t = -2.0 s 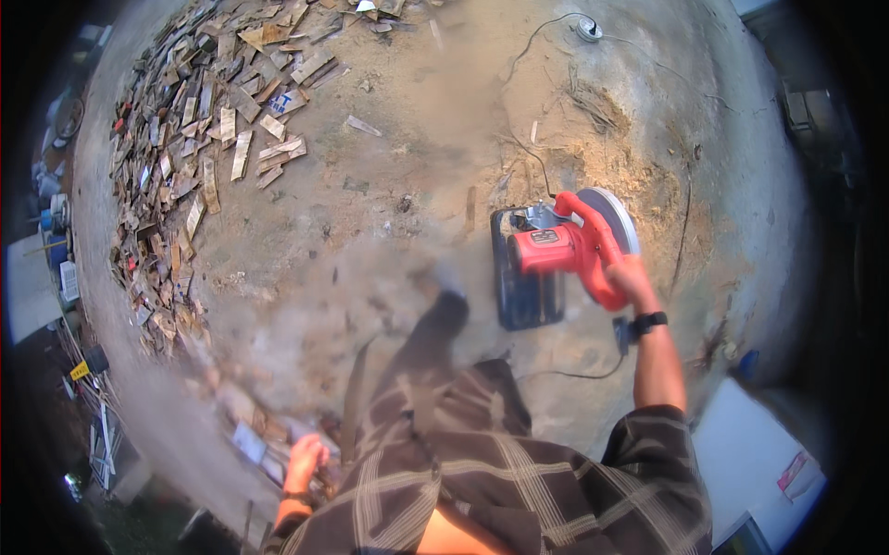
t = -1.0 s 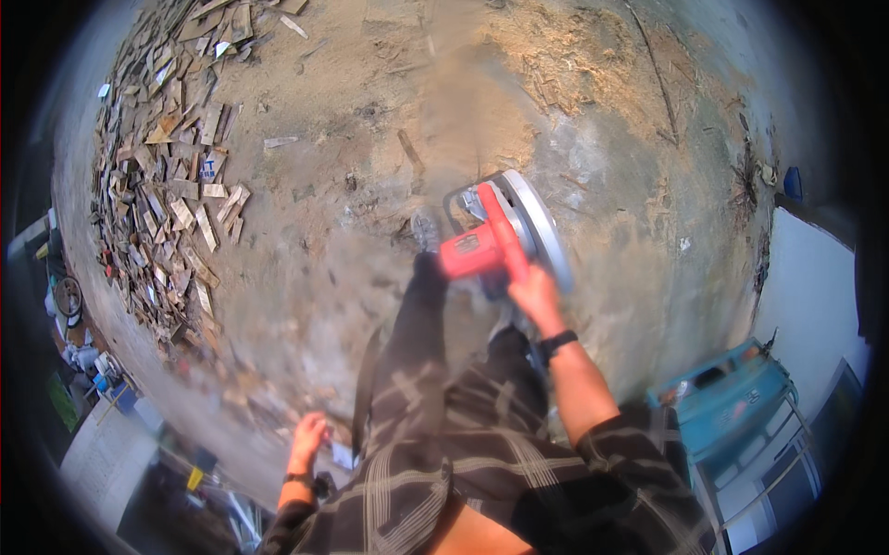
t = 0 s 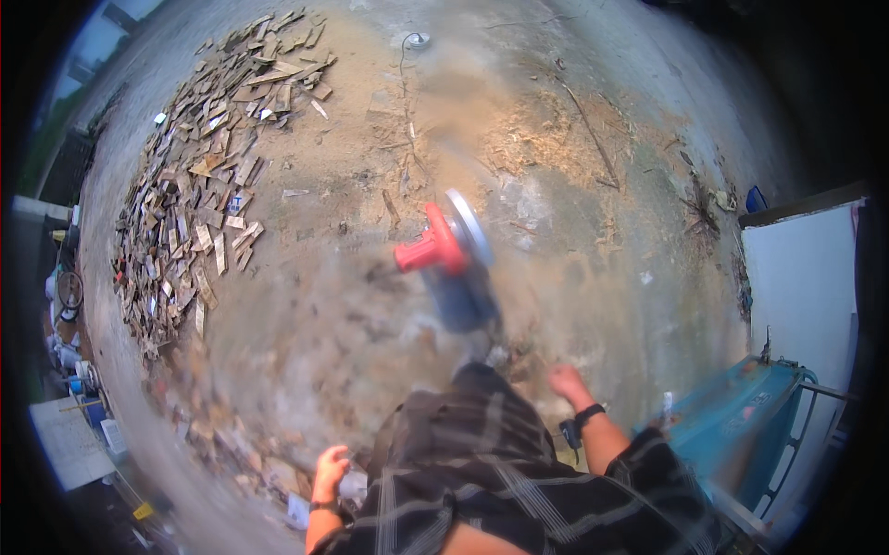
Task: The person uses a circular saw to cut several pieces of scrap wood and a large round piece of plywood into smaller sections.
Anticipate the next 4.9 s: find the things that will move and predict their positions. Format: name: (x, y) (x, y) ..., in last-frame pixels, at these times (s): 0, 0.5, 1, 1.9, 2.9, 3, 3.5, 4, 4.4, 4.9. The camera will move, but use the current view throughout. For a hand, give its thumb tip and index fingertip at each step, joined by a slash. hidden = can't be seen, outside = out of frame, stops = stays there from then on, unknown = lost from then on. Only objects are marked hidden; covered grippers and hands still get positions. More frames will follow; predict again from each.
left hand: (347, 460)/(346, 447) (401, 496)/(397, 487) (438, 517)/(434, 513) (519, 489)/(508, 489) (519, 507)/(512, 506) (515, 523)/(509, 522) (530, 529)/(525, 528) (522, 526)/(521, 526) (511, 520)/(508, 521) (497, 519)/(500, 516)
right hand: (545, 374)/(549, 374) (518, 353)/(518, 349) (468, 363)/(465, 358) (400, 356)/(402, 355) (383, 420)/(382, 413) (386, 442)/(385, 435) (384, 440)/(386, 435) (392, 427)/(392, 425) (422, 445)/(421, 441) (445, 482)/(443, 476)

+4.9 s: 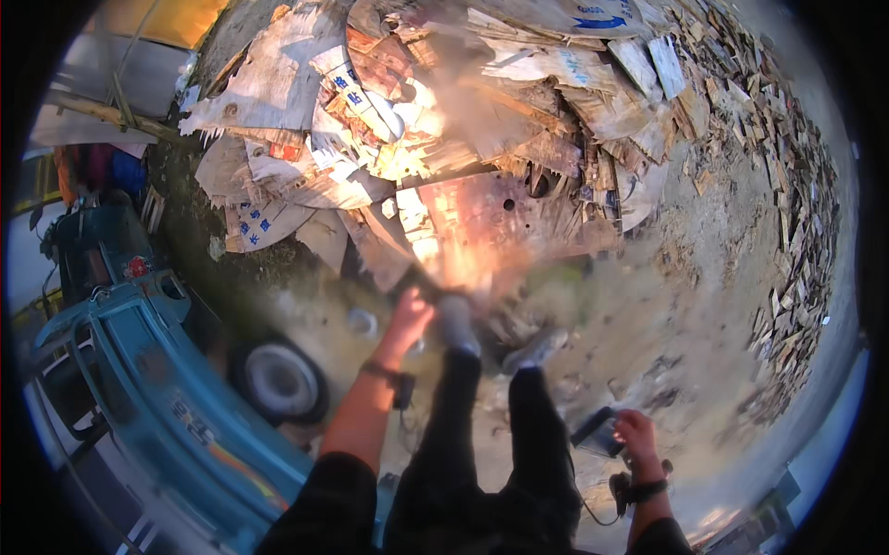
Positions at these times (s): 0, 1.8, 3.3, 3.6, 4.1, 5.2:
large brown plywood piece with round hole: (503, 229) (510, 234) (517, 289) (540, 295) (588, 362) (609, 378)
left hand: (433, 308)/(415, 289) (459, 313)/(451, 301) (540, 378)/(531, 361) (569, 383)/(565, 368) (596, 458)/(591, 435) (559, 471)/(550, 457)
right hand: (616, 421)/(615, 415) (545, 314)/(538, 316) (582, 320)/(571, 318) (602, 326)/(591, 324) (622, 407)/(610, 400) (601, 387)/(590, 383)

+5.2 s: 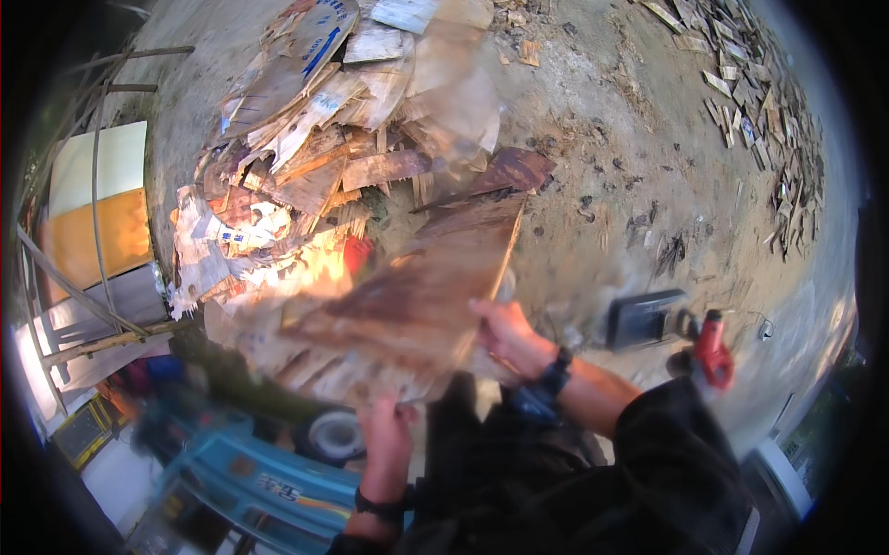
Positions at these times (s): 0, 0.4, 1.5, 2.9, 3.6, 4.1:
large brown plywood piece with round hole: (417, 298) (416, 274) (364, 222) (592, 236) (588, 253) (593, 319)
left hand: (387, 385)/(391, 377) (391, 295)/(396, 310) (373, 193)/(382, 230) (552, 265)/(582, 190) (496, 245)/(506, 234) (497, 333)/(516, 329)
right hand: (475, 303)/(471, 305) (518, 286)/(509, 288) (440, 232)/(449, 199) (662, 286)/(669, 267) (544, 350)/(553, 333) (601, 375)/(574, 347)

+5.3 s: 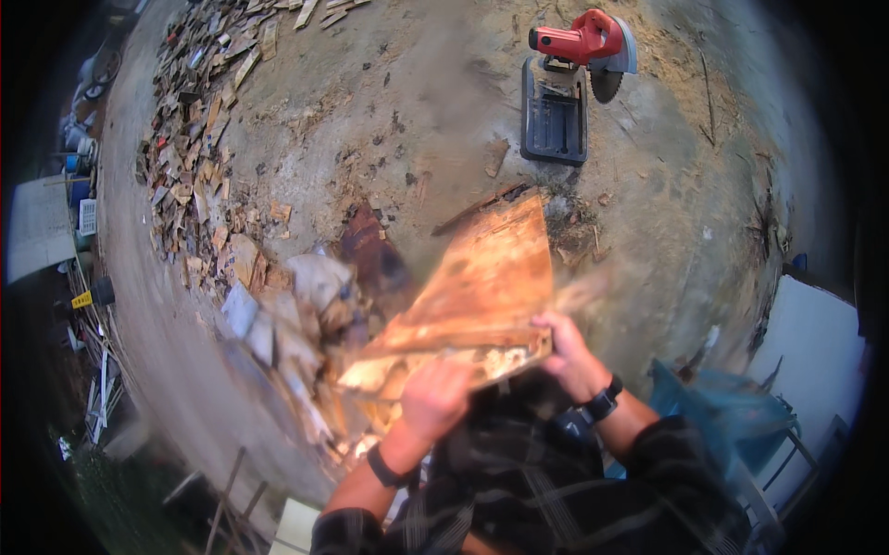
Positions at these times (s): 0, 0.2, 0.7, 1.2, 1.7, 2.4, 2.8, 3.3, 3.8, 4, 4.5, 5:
large brown plywood piece with round hole: (475, 291) (510, 286) (629, 235) (507, 170) (512, 169) (501, 168) (495, 172) (526, 152) (513, 155) (518, 156) stops
left hand: (457, 386)/(467, 369) (488, 361)/(502, 349) (573, 266)/(581, 257) (418, 159)/(415, 156) (407, 125)/(404, 126) (396, 94)/(393, 100) (392, 98)/(393, 103) (401, 105)/(401, 112) (393, 124)/(397, 122) (409, 111)/(408, 117) stops
right hand: (533, 315)/(519, 311) (572, 302)/(556, 297) (660, 215)/(638, 216) (570, 230)/(560, 230) (606, 300)/(599, 301) (623, 237)/(621, 237) (603, 256)/(607, 256) (612, 224)/(615, 226) (605, 211)/(610, 213) (609, 205)/(616, 207) (611, 195)/(608, 199) (617, 190)/(610, 192)

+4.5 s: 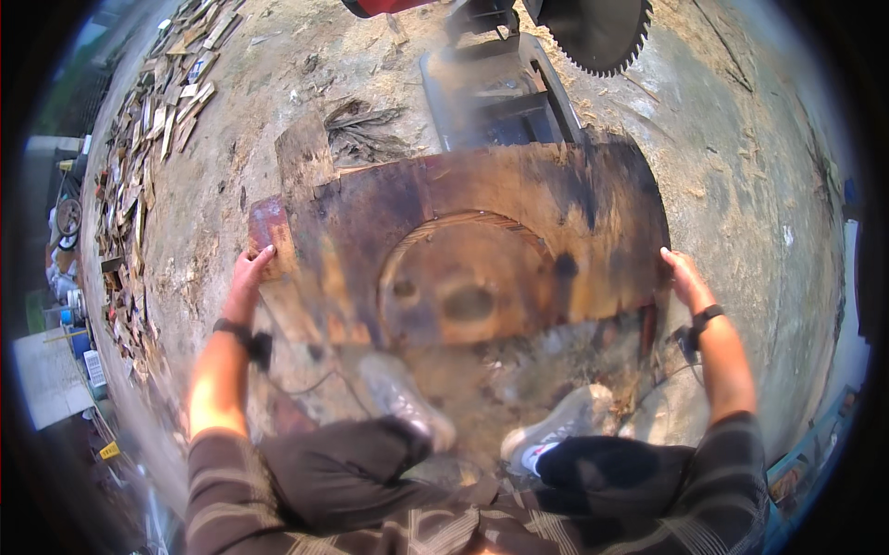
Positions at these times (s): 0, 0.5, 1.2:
large brown plywood piece with round hole: (465, 253) (470, 249) (454, 198)
left hand: (273, 247)/(273, 247) (266, 246)/(265, 248) (256, 221)/(261, 226)
right hand: (661, 249)/(654, 252) (671, 238)/(658, 243) (659, 169)/(655, 177)

